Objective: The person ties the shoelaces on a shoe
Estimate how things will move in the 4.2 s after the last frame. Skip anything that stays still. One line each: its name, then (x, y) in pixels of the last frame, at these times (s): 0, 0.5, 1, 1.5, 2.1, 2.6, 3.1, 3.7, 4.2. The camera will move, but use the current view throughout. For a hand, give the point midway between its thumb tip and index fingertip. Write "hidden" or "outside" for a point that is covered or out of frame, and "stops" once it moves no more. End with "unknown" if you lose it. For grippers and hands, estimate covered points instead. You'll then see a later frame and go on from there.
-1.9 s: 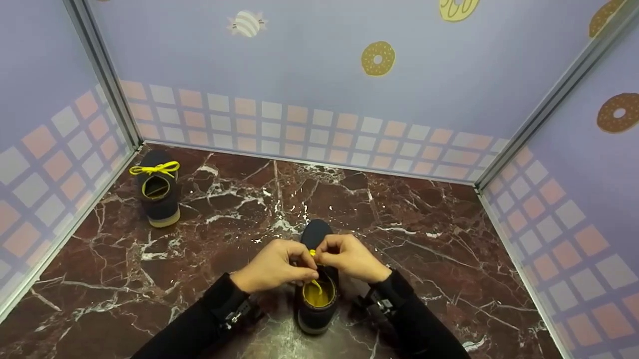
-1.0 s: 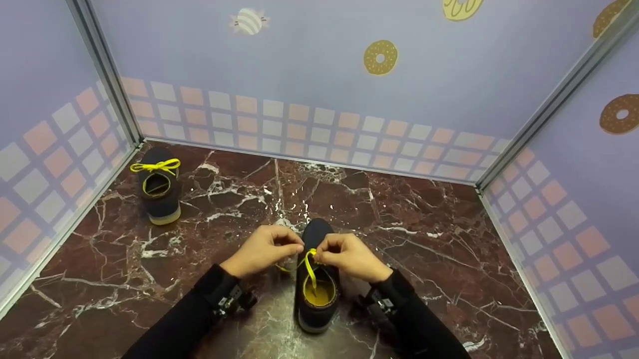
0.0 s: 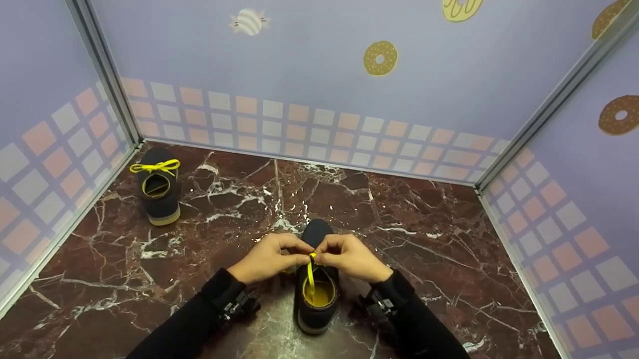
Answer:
right hand: (312, 255) (312, 256) (313, 256) (312, 256) (319, 273) (308, 280) (310, 277) (327, 266) (331, 271)

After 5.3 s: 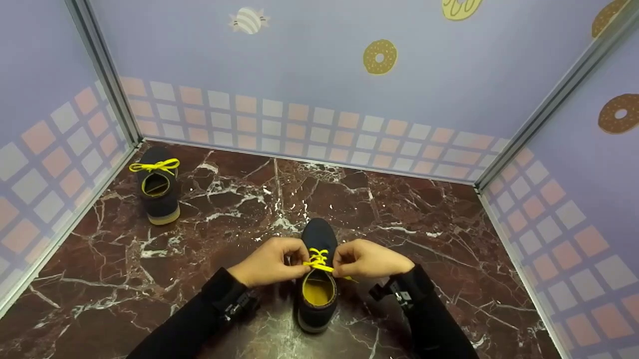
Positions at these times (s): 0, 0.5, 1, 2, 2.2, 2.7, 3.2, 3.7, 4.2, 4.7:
right hand: (333, 270) (337, 271) (339, 271) (328, 271) (328, 272) (330, 269) (328, 272) (329, 259) (327, 255) (325, 253)

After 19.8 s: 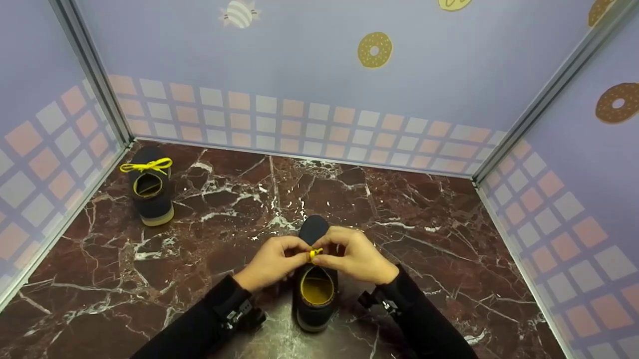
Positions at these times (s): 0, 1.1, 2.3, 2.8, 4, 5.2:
right hand: (309, 251) (311, 252) (312, 252) (314, 253) (328, 258) (330, 261)

